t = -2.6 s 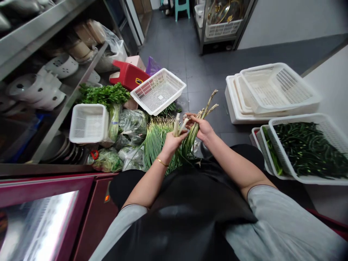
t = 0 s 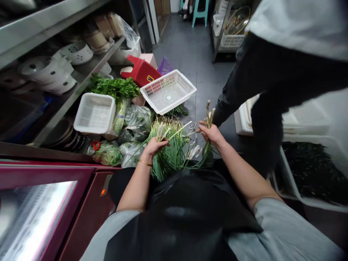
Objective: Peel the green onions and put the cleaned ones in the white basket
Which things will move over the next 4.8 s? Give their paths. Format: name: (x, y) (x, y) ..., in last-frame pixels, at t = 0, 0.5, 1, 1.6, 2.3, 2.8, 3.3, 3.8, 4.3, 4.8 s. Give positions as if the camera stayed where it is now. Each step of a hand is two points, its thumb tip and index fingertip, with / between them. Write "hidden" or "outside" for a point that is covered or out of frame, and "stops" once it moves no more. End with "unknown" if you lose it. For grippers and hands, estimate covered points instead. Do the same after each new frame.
bunch of peeled green onions: (159, 141) (160, 136) (171, 135) (175, 136) (173, 136) (177, 139) (170, 143) (172, 137) (166, 141) (174, 139)
bunch of unpeeled green onions: hidden (193, 132) (195, 138) (200, 135) (201, 132) (199, 125) (226, 117) (200, 138) (227, 123) (205, 132)
left hand: (169, 142)/(168, 142) (173, 133)/(174, 136) (183, 138)/(179, 137) (187, 138)/(183, 138) (185, 137)/(186, 137) (189, 143)/(187, 141) (179, 145)/(178, 143) (183, 138)/(181, 137) (177, 144)/(175, 143) (180, 146)/(181, 146)

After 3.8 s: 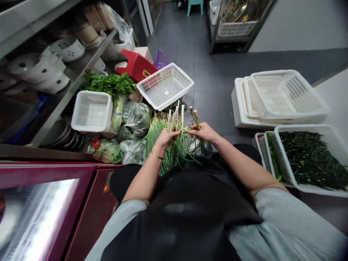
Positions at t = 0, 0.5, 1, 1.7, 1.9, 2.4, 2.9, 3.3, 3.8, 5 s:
bunch of peeled green onions: (171, 131) (165, 135) (172, 133) (172, 134) (175, 135) (154, 128) (178, 133) (173, 145) (160, 129) (165, 119)
bunch of unpeeled green onions: (198, 130) (225, 114) (203, 125) (206, 119) (199, 118) (204, 117) (199, 108) (175, 122) (174, 133) (187, 126)
left hand: (182, 132)/(180, 131) (175, 137)/(174, 137) (179, 140)/(180, 140) (182, 137)/(181, 136) (185, 136)/(185, 136) (161, 116)/(163, 123) (188, 136)/(185, 137) (186, 128)/(178, 130) (164, 119)/(165, 124) (177, 116)/(173, 115)
right hand: (186, 132)/(187, 133) (215, 105)/(214, 108) (190, 120)/(189, 120) (197, 105)/(197, 104) (183, 113)/(187, 116) (193, 103)/(192, 108) (183, 101)/(181, 100) (168, 119)/(166, 119) (169, 137)/(168, 133) (184, 130)/(184, 128)

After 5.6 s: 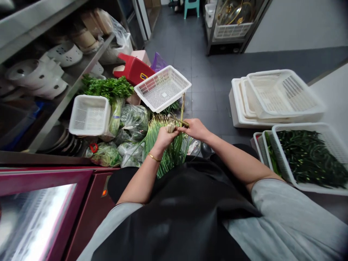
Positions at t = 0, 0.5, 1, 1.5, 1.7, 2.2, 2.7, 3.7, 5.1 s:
bunch of peeled green onions: (171, 132) (168, 142) (163, 145) (168, 132) (168, 139) (153, 141) (166, 136) (169, 138) (174, 136)
bunch of unpeeled green onions: (186, 125) (209, 119) (221, 117) (185, 122) (187, 123) (182, 126) (177, 131) (181, 130) (183, 129)
left hand: (182, 131)/(178, 130) (179, 142)/(178, 141) (172, 145)/(171, 146) (178, 131)/(177, 132) (177, 138)/(179, 139) (160, 132)/(162, 135) (178, 135)/(174, 135) (179, 138)/(180, 137) (185, 134)/(185, 136)
right hand: (177, 127)/(183, 129) (199, 111)/(201, 116) (212, 103)/(212, 110) (176, 122)/(178, 125) (173, 122)/(172, 121) (179, 112)/(170, 122) (177, 137)/(177, 135) (180, 135)/(183, 137) (186, 133)/(189, 135)

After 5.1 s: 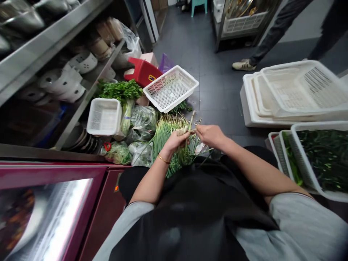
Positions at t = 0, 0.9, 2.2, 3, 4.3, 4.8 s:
bunch of peeled green onions: (181, 135) (177, 142) (133, 133) (156, 131) (182, 133) (179, 137)
bunch of unpeeled green onions: hidden hidden (165, 121) (183, 125) (229, 132) (231, 132)
left hand: (193, 133)/(193, 135) (186, 144)/(185, 146) (137, 128)/(140, 132) (164, 127)/(164, 127) (191, 134)/(188, 129) (191, 139)/(190, 136)
right hand: (194, 132)/(197, 134) (184, 122)/(181, 118) (161, 122)/(162, 122) (176, 118)/(180, 117) (220, 127)/(222, 125) (221, 126)/(222, 126)

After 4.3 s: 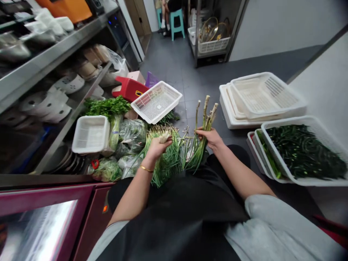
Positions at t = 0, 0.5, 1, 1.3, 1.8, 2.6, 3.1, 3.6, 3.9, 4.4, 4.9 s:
bunch of peeled green onions: (164, 141) (162, 145) (150, 154) (155, 152) (154, 158) (138, 162) (149, 146) (147, 142) (151, 139) (153, 147) (146, 155)
bunch of unpeeled green onions: (203, 136) (204, 136) (226, 118) (192, 134) (179, 145) (158, 185) (177, 144) (181, 139) (169, 140) (184, 133) (180, 136)
left hand: (172, 141)/(170, 137) (173, 146)/(172, 144) (159, 152)/(158, 152) (164, 153)/(163, 152) (158, 144)/(159, 148) (137, 149)/(139, 152) (153, 138)/(155, 141) (158, 136)/(157, 137) (161, 135)/(156, 139) (165, 147)/(163, 145) (156, 155)/(154, 153)
right hand: (195, 132)/(198, 131) (195, 131)/(197, 132) (212, 110)/(215, 112) (181, 129)/(183, 128) (169, 145)/(170, 145) (156, 193)/(157, 191) (166, 141)/(167, 139) (171, 139)/(170, 138) (164, 143)/(166, 139) (171, 134)/(175, 135) unknown

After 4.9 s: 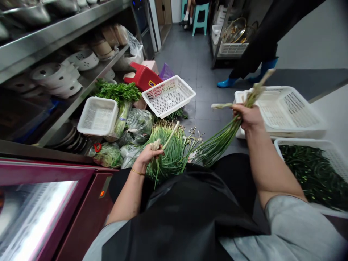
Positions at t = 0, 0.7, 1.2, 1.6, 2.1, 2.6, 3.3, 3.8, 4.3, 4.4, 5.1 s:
bunch of peeled green onions: (156, 149) (168, 145) (163, 147) (161, 148) (171, 149) (176, 156) (163, 147) (178, 142) (168, 143) (170, 144) (160, 139)
bunch of unpeeled green onions: (196, 137) (190, 140) (214, 132) (210, 134) (202, 142) (198, 149) (203, 134) (191, 138) (199, 141) (194, 142) (200, 140)
left hand: (167, 152)/(164, 149) (180, 145)/(177, 144) (173, 149)/(173, 147) (171, 150)/(171, 148) (182, 152)/(176, 153) (186, 158)/(181, 160) (169, 146)/(168, 147) (190, 144)/(186, 140) (178, 144)/(174, 142) (180, 145)/(177, 142) (170, 138)/(167, 137)

